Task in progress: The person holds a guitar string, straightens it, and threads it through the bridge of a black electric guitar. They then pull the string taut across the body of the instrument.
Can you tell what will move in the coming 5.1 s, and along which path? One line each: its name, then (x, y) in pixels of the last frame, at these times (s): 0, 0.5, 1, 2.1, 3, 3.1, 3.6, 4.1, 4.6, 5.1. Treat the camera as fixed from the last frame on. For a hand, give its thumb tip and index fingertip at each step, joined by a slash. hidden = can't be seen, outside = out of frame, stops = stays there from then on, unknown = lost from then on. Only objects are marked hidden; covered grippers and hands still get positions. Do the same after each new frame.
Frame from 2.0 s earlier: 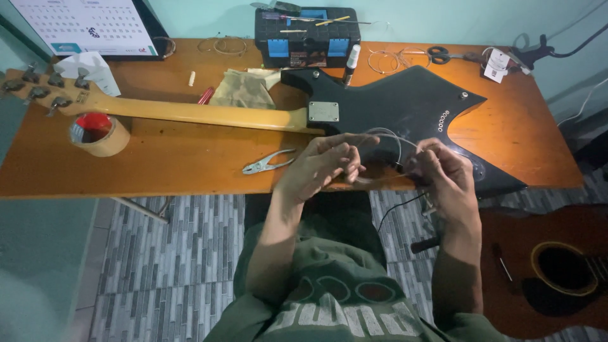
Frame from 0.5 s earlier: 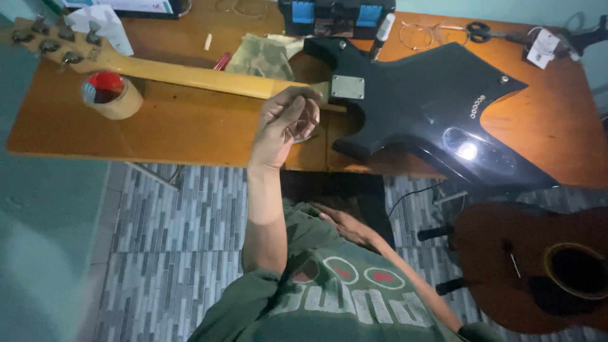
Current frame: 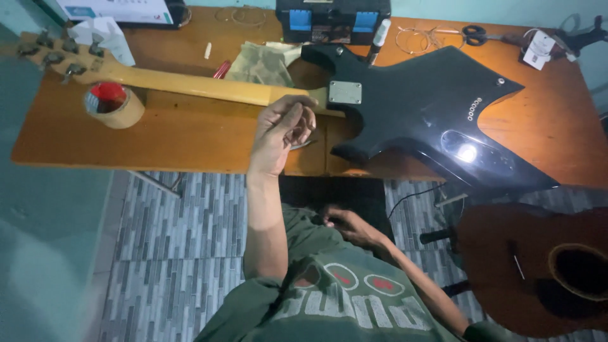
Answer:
thin metal guitar string: (302, 125) (364, 172) (341, 117) (391, 130) (326, 170) (358, 168) (333, 147) (376, 181) (369, 168) (273, 125)
left hand: (301, 105)/(314, 102) (365, 180)/(366, 179) (255, 128)/(263, 129) (386, 151)/(400, 151) (283, 137)/(270, 109) (360, 181)/(360, 162) (248, 135)/(241, 120) (396, 171)/(397, 189) (373, 167)/(375, 178) (265, 114)/(280, 114)
right hand: (329, 226)/(319, 224) (387, 170)/(379, 157) (437, 110)/(430, 113) (396, 163)/(411, 112) (371, 169)/(360, 172) (368, 171)/(356, 173) (410, 142)/(407, 156) (328, 216)/(334, 212) (375, 186)/(370, 176) (343, 167)/(334, 159)

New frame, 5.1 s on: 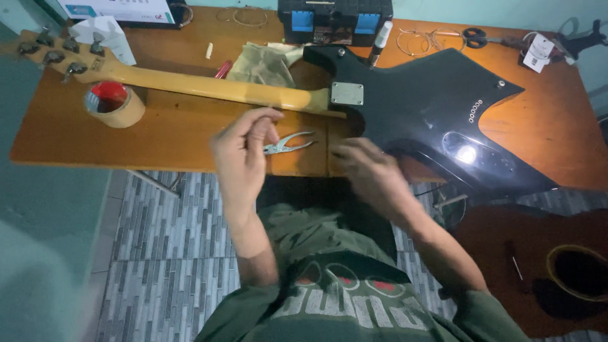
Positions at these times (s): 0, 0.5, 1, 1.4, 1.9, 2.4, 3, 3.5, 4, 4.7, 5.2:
thin metal guitar string: (275, 128) (278, 131) (303, 146) (321, 148) (295, 173) (301, 171) (302, 171) (303, 171) (306, 170) stops
silver slip-joint pliers: (285, 144) (309, 147) (332, 150) (374, 171) (386, 163) (397, 169) (398, 173) (399, 175) (400, 177) stops
left hand: (267, 117)/(282, 117) (276, 127)/(296, 136) (313, 133)/(322, 137) (348, 136)/(349, 133) (373, 151)/(375, 152) (384, 163)/(387, 163) (389, 172)/(393, 169) (390, 177)/(394, 172) (392, 175)/(398, 169) (399, 177)/(402, 175) (401, 177)/(401, 174)
right hand: (344, 170)/(335, 162) (294, 158)/(287, 150) (336, 157)/(322, 163) (367, 210)/(352, 193) (385, 188)/(365, 177) (391, 183)/(384, 183) (388, 190)/(383, 193) (386, 191)/(382, 193) (385, 194)/(378, 194) stops

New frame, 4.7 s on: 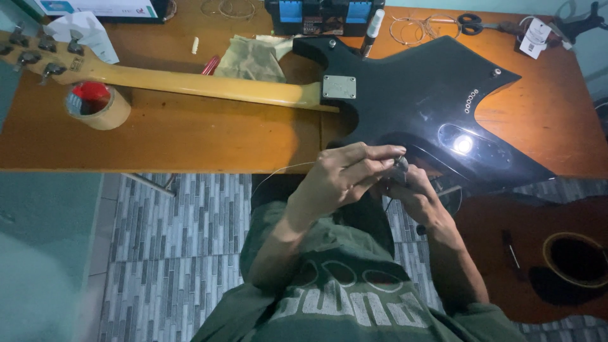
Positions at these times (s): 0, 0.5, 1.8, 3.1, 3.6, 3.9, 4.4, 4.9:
thin metal guitar string: (304, 164) (302, 169) (301, 171) (302, 169) (306, 173) (308, 167) (307, 173) (310, 181)
silver slip-joint pliers: (400, 171) (401, 172) (403, 170) (401, 177) (409, 172) (404, 172) (408, 166) (410, 162)
left hand: (394, 171)/(398, 169) (396, 171)/(397, 168) (396, 182)/(394, 173) (394, 183)/(391, 179) (405, 181)/(403, 169) (410, 180)/(400, 171) (409, 173)/(403, 163) (410, 176)/(405, 159)
right hand: (376, 189)/(374, 189) (378, 191)/(375, 186) (385, 187)/(383, 190) (388, 189)/(389, 195) (383, 174)/(389, 185) (382, 169)/(385, 179) (387, 144)/(390, 167) (386, 150)/(388, 170)

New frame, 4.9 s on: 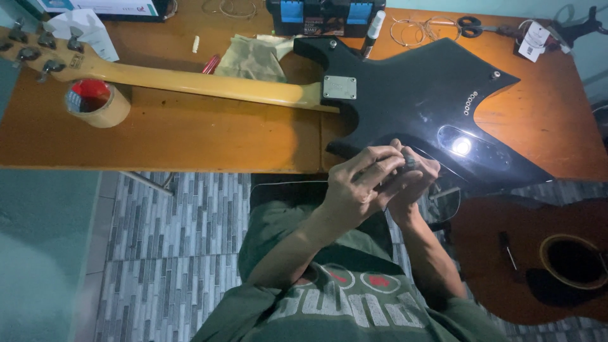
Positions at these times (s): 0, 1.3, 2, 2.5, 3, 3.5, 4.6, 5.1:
thin metal guitar string: (312, 181) (309, 173) (306, 188) (306, 184) (304, 175) (303, 189) (269, 173) (265, 165)
silver slip-joint pliers: (410, 163) (409, 160) (393, 161) (391, 156) (429, 150) (428, 153) outside outside
left hand: (411, 177)/(407, 160) (405, 165)/(406, 151) (391, 163)/(387, 149) (387, 153)/(388, 145) (381, 152)/(391, 151) (387, 160)/(393, 160) (343, 138)/(355, 133) (330, 119)/(316, 84)
right hand: (387, 151)/(389, 171) (383, 154)/(389, 174) (378, 154)/(386, 178) (371, 152)/(376, 174) (395, 157)/(394, 156) (390, 154)/(389, 163) outside outside

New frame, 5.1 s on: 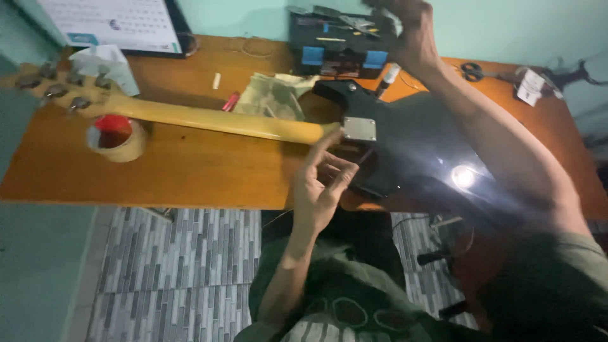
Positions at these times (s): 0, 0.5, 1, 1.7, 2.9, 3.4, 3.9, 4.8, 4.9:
thin metal guitar string: (288, 211) (323, 214) (466, 184) (519, 131) (567, 189) (576, 180) (584, 172) (510, 150) (494, 145)
black electric guitar: (418, 138) (418, 138) (418, 138) (418, 138) (426, 134) (521, 176) (463, 139) (422, 124) (423, 123)
left hand: (354, 166)/(340, 133) (387, 186)/(368, 141) (277, 266)/(296, 255) (281, 165)/(280, 149) (365, 156)/(367, 160) (449, 182)/(453, 184) (400, 155)/(398, 159) (361, 152)/(356, 154) (359, 148)/(356, 153)
right hand: (386, 24)/(366, 19) (386, 198)/(386, 194) outside (499, 130)/(499, 129) (522, 126)/(520, 125) (587, 172)/(577, 160) (555, 155)/(553, 155) (508, 99)/(496, 104) (507, 101)/(495, 105)

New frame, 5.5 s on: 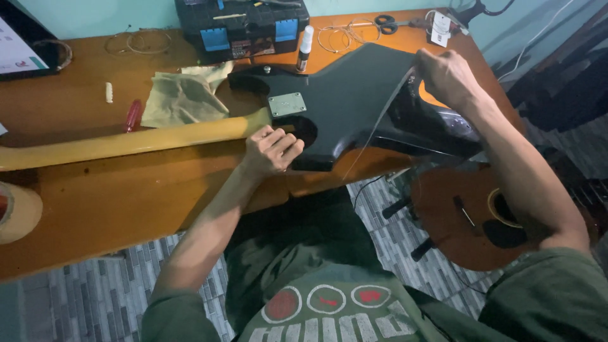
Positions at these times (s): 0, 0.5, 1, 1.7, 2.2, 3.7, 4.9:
thin metal guitar string: (382, 116) (389, 116) (403, 121) (386, 117) (401, 117) (393, 116) (381, 116)
right hand: (418, 66)/(417, 67) (423, 56)/(418, 59) (427, 59)/(421, 63) (431, 58)/(425, 67) (427, 60)/(422, 63) (427, 55)/(424, 59) (418, 59)/(421, 66)

